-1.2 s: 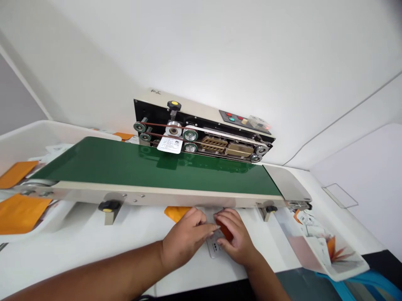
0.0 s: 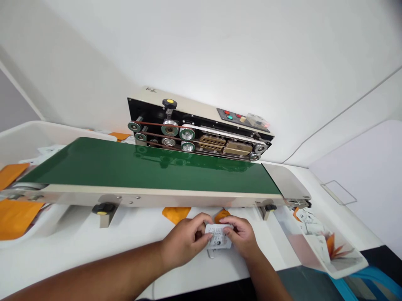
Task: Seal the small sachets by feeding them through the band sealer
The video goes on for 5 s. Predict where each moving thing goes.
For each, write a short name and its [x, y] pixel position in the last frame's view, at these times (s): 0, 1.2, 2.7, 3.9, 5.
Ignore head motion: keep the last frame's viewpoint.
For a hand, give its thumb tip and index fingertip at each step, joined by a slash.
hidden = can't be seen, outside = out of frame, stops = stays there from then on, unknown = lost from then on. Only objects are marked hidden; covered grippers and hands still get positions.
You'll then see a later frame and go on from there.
white printed sachet: [218, 236] [244, 211] [238, 155] stops
orange sachet: [222, 215] [222, 215] [222, 229] [214, 236] [211, 234]
left hand: [209, 237]/[211, 229] [216, 240]/[212, 233] [209, 258]/[218, 234] [209, 233]/[213, 231] [210, 234]/[216, 222]
right hand: [223, 229]/[220, 224] [242, 212]/[238, 214] [217, 234]/[213, 214] [225, 229]/[220, 226] [217, 233]/[211, 222]

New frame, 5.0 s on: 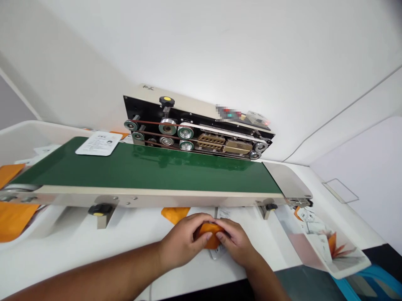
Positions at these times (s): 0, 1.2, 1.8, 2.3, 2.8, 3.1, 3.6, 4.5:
orange sachet: [210, 235] [213, 239] [210, 236] [211, 235] [283, 162] [273, 157] [65, 138] [65, 138]
white printed sachet: [224, 214] [224, 214] [224, 214] [224, 214] [224, 214] [224, 214] [224, 214] [227, 228]
left hand: [209, 234]/[215, 222] [209, 233]/[209, 224] [208, 227]/[206, 226] [208, 229]/[200, 224] [209, 232]/[204, 225] [209, 234]/[205, 229] [209, 237]/[204, 235] [210, 238]/[206, 235]
right hand: [217, 234]/[210, 222] [222, 225]/[218, 229] [222, 228]/[217, 225] [220, 230]/[217, 224] [286, 170]/[290, 166] [276, 163]/[280, 159] [275, 162]/[279, 160] [239, 230]/[231, 227]

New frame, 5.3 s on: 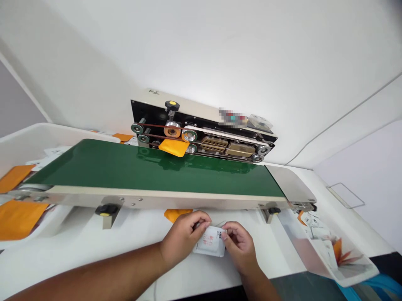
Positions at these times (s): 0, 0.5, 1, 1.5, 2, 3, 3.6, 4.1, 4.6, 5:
white printed sachet: [210, 241] [218, 229] [284, 167] [267, 161] [250, 160] stops
white printed sachet: [219, 252] [219, 252] [219, 252] [219, 252] [218, 244] [224, 232] [223, 224] [219, 233] [219, 248] [287, 167]
left hand: [207, 223]/[208, 228] [211, 223]/[209, 227] [213, 243]/[214, 237] [215, 246]/[214, 245] [214, 264]/[222, 240] [211, 244]/[217, 248] [210, 233]/[215, 228] [208, 225]/[211, 225] [211, 237]/[210, 238] [209, 237]/[210, 233]
right hand: [223, 233]/[222, 232] [239, 237]/[225, 219] [278, 172]/[283, 169] [269, 165]/[272, 162] [269, 187]/[271, 178] [233, 257]/[212, 222] [224, 227]/[224, 219] [227, 222]/[223, 217] [226, 246]/[225, 246] [291, 179]/[289, 174]

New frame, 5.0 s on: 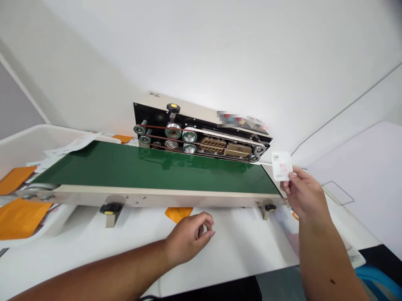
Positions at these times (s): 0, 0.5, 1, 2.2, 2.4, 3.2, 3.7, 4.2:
white printed sachet: [281, 166] [265, 158] [249, 159] [249, 159] [249, 159] [249, 159] [249, 159] hidden
white printed sachet: hidden hidden hidden [231, 218] [229, 218] [219, 230] [216, 236] [218, 236]
left hand: [210, 233]/[211, 229] [208, 236]/[210, 235] [209, 236]/[210, 236] [209, 237]/[210, 242] [209, 237]/[210, 241] [211, 238]/[211, 242] [216, 248]/[217, 244] [216, 249]/[219, 231]
right hand: [286, 177]/[284, 172] [270, 165]/[271, 162] [272, 178]/[272, 170] [225, 219]/[230, 206] [224, 219]/[226, 205] [213, 236]/[208, 217] [213, 245]/[210, 219] [229, 232]/[222, 232]

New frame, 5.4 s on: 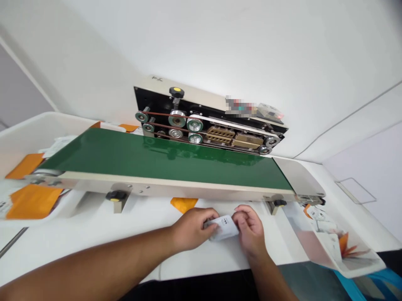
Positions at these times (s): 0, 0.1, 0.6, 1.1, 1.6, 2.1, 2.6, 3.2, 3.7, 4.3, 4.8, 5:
white printed sachet: [223, 227] [227, 217] [289, 162] [270, 152] [254, 152] [254, 152] [254, 152] [254, 152] [254, 152] [254, 152] hidden hidden
orange sachet: [184, 204] [184, 204] [184, 204] [184, 204] [184, 204] [181, 205] [209, 270] [220, 227] [219, 227] [217, 224] [221, 226] [216, 228]
left hand: [216, 226]/[218, 225] [217, 223]/[217, 222] [218, 230]/[219, 224] [217, 232]/[220, 229] [217, 234]/[217, 237] outside outside [216, 223]/[221, 210] [217, 220]/[219, 213] [215, 214]/[219, 208] [214, 216]/[222, 212] [213, 214]/[219, 208]
right hand: [240, 218]/[236, 212] [242, 220]/[234, 210] [288, 171]/[288, 170] [273, 154]/[277, 156] [278, 180]/[288, 176] [186, 239]/[183, 205] [217, 281]/[206, 270] [224, 220]/[222, 219] [227, 219]/[224, 214] [225, 220]/[224, 215] [225, 224]/[225, 217] [224, 221]/[223, 225]

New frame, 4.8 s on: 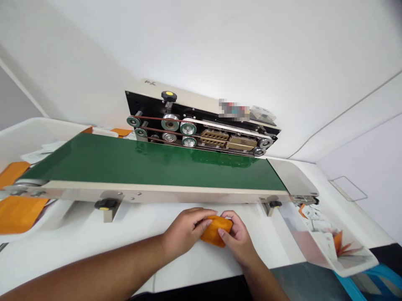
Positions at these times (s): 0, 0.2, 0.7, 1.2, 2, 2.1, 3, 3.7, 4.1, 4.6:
orange sachet: [217, 231] [212, 233] [217, 227] [212, 242] [215, 232] [215, 229] [218, 221] [263, 195] [292, 152] [278, 153]
left hand: [210, 221]/[217, 217] [209, 219]/[215, 212] [211, 222]/[218, 212] [212, 228]/[219, 229] [212, 225]/[213, 215] [211, 223]/[212, 214] [212, 220]/[213, 217] [216, 236]/[215, 230] [214, 236]/[216, 231] [215, 239]/[215, 235]
right hand: [221, 229]/[221, 221] [220, 226]/[219, 229] [225, 221]/[224, 222] [220, 227]/[220, 229] [225, 223]/[220, 218] [225, 223]/[221, 218] [228, 221]/[226, 207] [260, 199]/[259, 197] [294, 155]/[297, 155] [280, 154]/[285, 155]

